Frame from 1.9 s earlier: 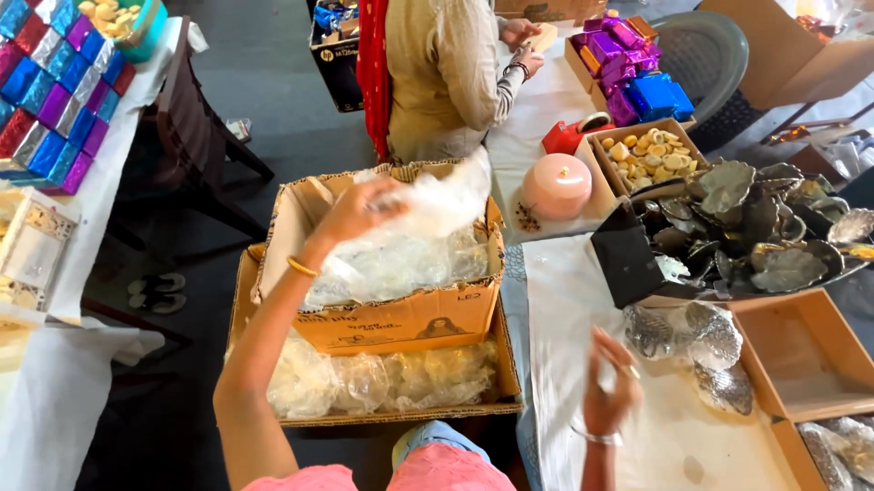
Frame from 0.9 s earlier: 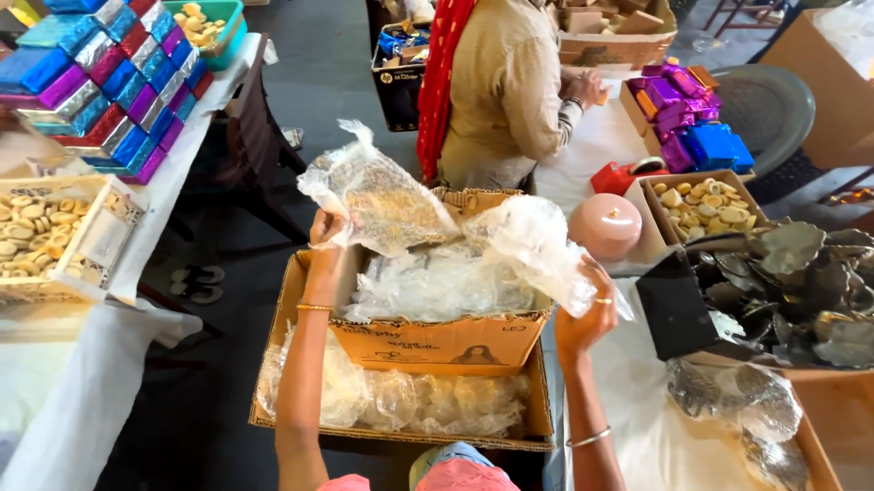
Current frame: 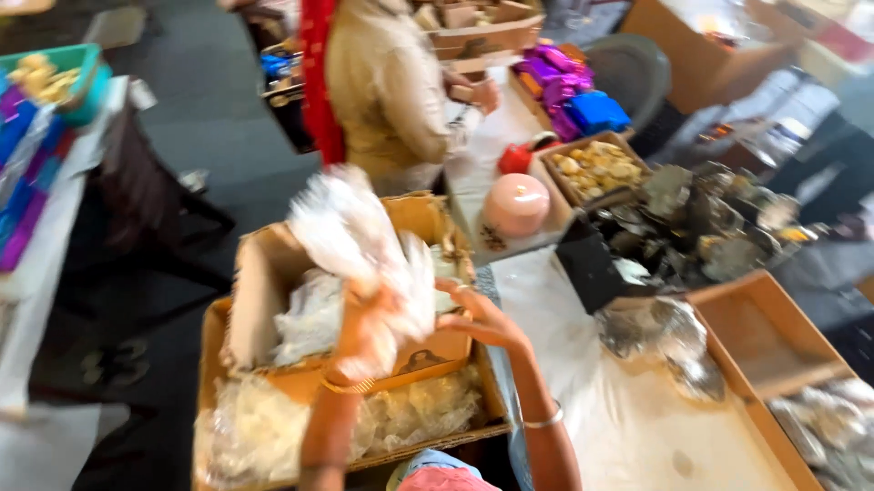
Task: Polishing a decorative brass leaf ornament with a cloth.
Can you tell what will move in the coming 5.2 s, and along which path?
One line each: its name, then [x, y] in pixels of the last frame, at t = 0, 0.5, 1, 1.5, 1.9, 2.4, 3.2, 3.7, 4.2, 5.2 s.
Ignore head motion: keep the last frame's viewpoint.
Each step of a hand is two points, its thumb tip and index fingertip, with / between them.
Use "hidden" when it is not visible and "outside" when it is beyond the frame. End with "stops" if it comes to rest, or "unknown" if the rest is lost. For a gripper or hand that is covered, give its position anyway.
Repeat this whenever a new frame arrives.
clear bubble wrap sheet: [362, 259] [599, 371] [656, 447] outside outside outside outside outside outside outside
left hand: [363, 263]/[375, 232] [599, 363]/[611, 368] [616, 394]/[620, 388] [664, 464]/outside [695, 457]/outside [671, 481]/[664, 484] [657, 459]/[664, 449] outside outside outside
right hand: [445, 323]/[433, 288] [628, 419]/[619, 397] outside outside outside outside outside outside outside outside

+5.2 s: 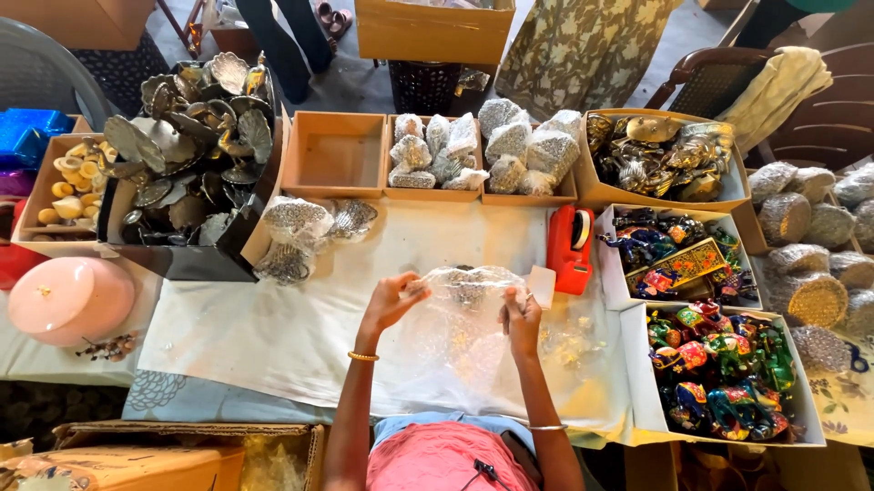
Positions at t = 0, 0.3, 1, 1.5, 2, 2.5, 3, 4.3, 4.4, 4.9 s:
clear bubble wrap sheet: [464, 325] [461, 315] [461, 317] [450, 331] [453, 350] [456, 342] [452, 329] stops
left hand: [432, 298]/[424, 289] [419, 273]/[424, 276] [420, 276]/[422, 275] [447, 310]/[447, 294] [433, 314]/[430, 308] [417, 317]/[415, 305] [393, 269]/[397, 273] [459, 300]/[438, 300] [459, 303]/[438, 302] [452, 304]/[433, 304]
right hand: [509, 289]/[504, 294] [519, 292]/[504, 294] [504, 295]/[535, 283] [453, 320]/[458, 312] [481, 307]/[487, 303] [510, 294]/[501, 294] [530, 290]/[522, 294] [459, 308]/[464, 282] [469, 310]/[465, 291] [438, 323]/[464, 283]

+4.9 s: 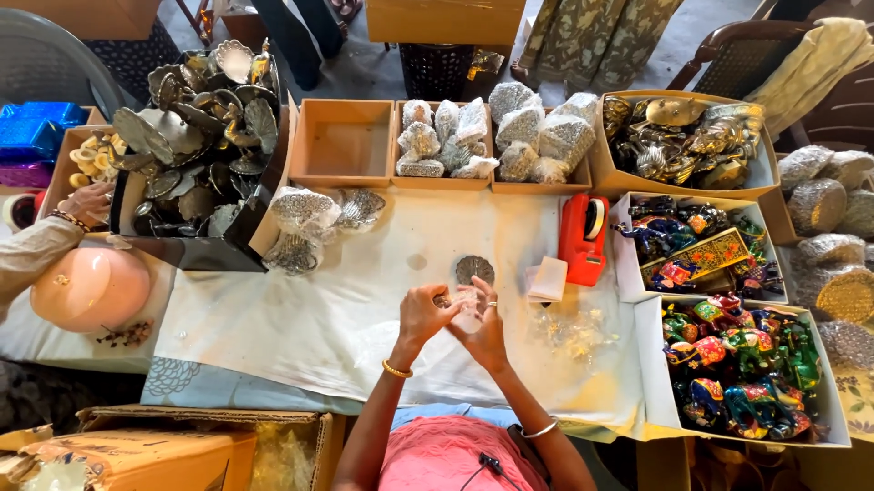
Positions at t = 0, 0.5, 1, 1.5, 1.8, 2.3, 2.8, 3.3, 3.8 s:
clear bubble wrap sheet: [460, 327] [456, 340] [458, 348] [463, 343] [464, 340] [472, 333] [447, 311] [440, 280] [458, 281]
left hand: [463, 301]/[444, 301] [447, 301]/[440, 303] [443, 307]/[436, 307] [410, 310]/[407, 303] [405, 298]/[410, 295] [430, 291]/[417, 275] [404, 286]/[461, 288] [365, 288]/[438, 273] [414, 292]/[420, 276]
right hand: [449, 320]/[476, 279] [497, 293]/[490, 301] [513, 290]/[502, 304] [536, 287]/[524, 298] [540, 288]/[528, 299] [540, 287]/[534, 299] [434, 367]/[445, 358] [497, 302]/[485, 298] [510, 281]/[510, 282]

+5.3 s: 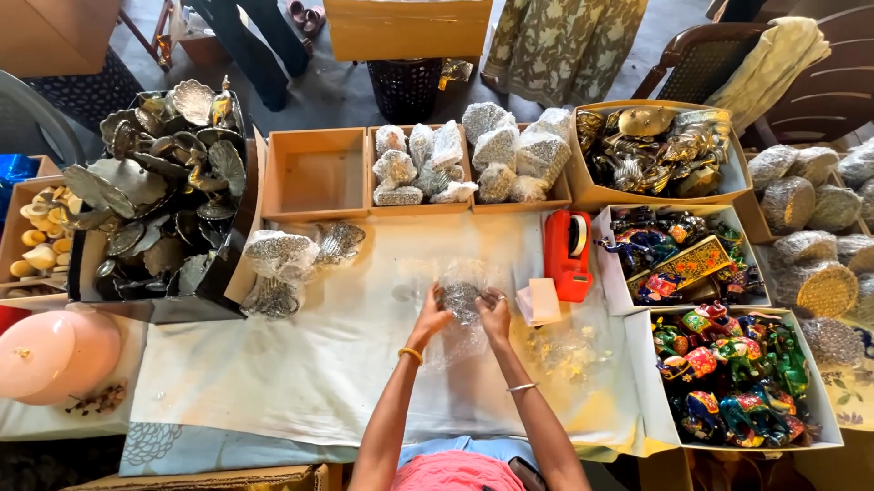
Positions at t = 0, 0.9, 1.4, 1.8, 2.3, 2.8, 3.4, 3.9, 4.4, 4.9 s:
clear bubble wrap sheet: [460, 307] [436, 293] [413, 337] [439, 350] [424, 336] [420, 339] [421, 344] [428, 343] [422, 343] [432, 323]
dark metal leaf ornament: [462, 300] [473, 295] [450, 336] [451, 360] [442, 355] [444, 356] [450, 362] [455, 358] [453, 359] [470, 348]
left hand: [453, 312]/[436, 277] [434, 309]/[434, 327] [388, 307]/[450, 314] [391, 308]/[458, 312] [398, 305]/[446, 300] [399, 309]/[442, 307] [406, 307]/[452, 313] [411, 305]/[458, 309] [407, 306]/[450, 309] [345, 300]/[399, 281]
right hand: [478, 297]/[489, 286] [481, 296]/[493, 287] [474, 343]/[481, 343] [482, 377]/[480, 386] [461, 368]/[470, 348] [449, 350]/[466, 321] [449, 352]/[457, 345] [465, 357]/[456, 337] [457, 342]/[470, 323] [475, 332]/[480, 325]

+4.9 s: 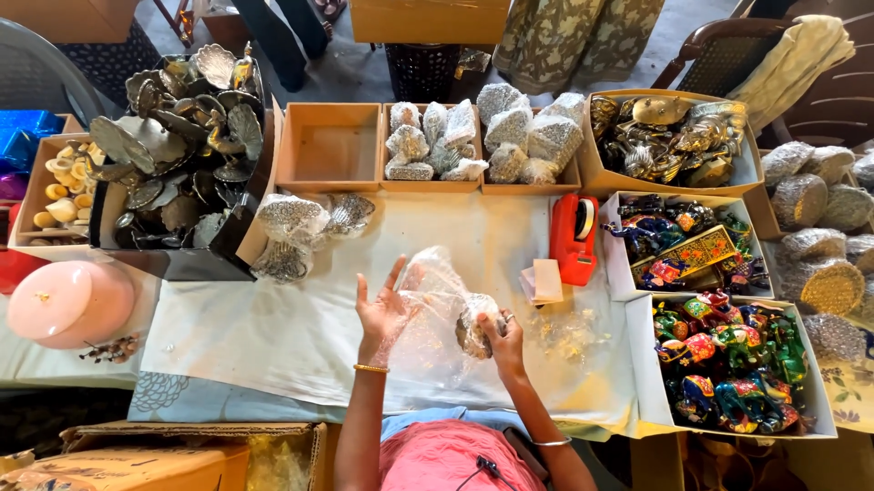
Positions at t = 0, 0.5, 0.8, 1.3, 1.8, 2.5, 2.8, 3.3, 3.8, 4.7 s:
clear bubble wrap sheet: [440, 303] [451, 316] [472, 331] [463, 327] [465, 323] [466, 325] [469, 322] [479, 320] [480, 317] [462, 319]
left hand: [357, 273]/[410, 259] [432, 294]/[438, 281] [450, 338]/[472, 325] [453, 347]/[473, 332] [433, 332]/[416, 294] [450, 325]/[452, 315] [472, 338]/[469, 318] [470, 356]/[452, 303] [465, 334]/[461, 334] [448, 323]/[452, 301]
right hand: [482, 315]/[487, 309] [469, 324]/[487, 312] [474, 329]/[492, 312] [491, 318]/[487, 311] [493, 314]/[494, 307] [473, 320]/[488, 314] [488, 317]/[490, 311] [501, 308]/[500, 301] [494, 307]/[494, 304] [480, 314]/[481, 309]

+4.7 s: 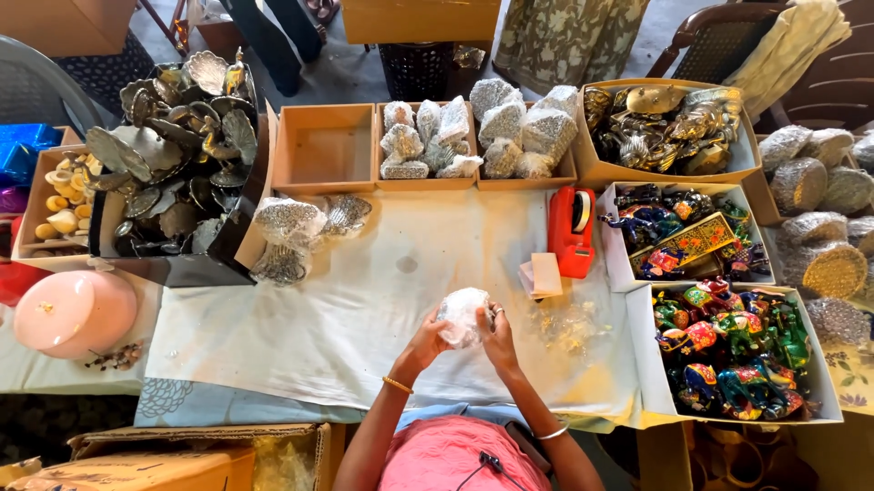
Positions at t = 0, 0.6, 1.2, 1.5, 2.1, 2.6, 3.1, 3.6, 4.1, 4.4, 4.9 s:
clear bubble wrap sheet: [464, 316] [465, 331] [463, 323] [464, 326] [459, 317] [456, 308] [460, 310] [455, 316] [459, 316] [457, 316] [445, 304]
dark metal leaf ornament: [466, 318] [465, 331] [463, 324] [464, 327] [459, 318] [456, 309] [459, 312] [455, 317] [458, 318] [457, 318] [445, 306]
left hand: [450, 321]/[454, 299] [464, 339]/[468, 317] [464, 332]/[465, 316] [460, 335]/[465, 321] [458, 324]/[458, 305] [449, 303]/[451, 290] [467, 317]/[455, 295] [459, 317]/[449, 300] [465, 322]/[455, 305] [468, 323]/[456, 304] [449, 308]/[438, 295]
right hand: [482, 310]/[483, 306] [484, 337]/[474, 314] [469, 341]/[475, 312] [467, 341]/[470, 307] [468, 330]/[466, 319] [458, 340]/[460, 312] [489, 306]/[486, 296] [473, 322]/[487, 307] [472, 328]/[476, 313] [473, 326]/[477, 314] [576, 274]/[593, 269]

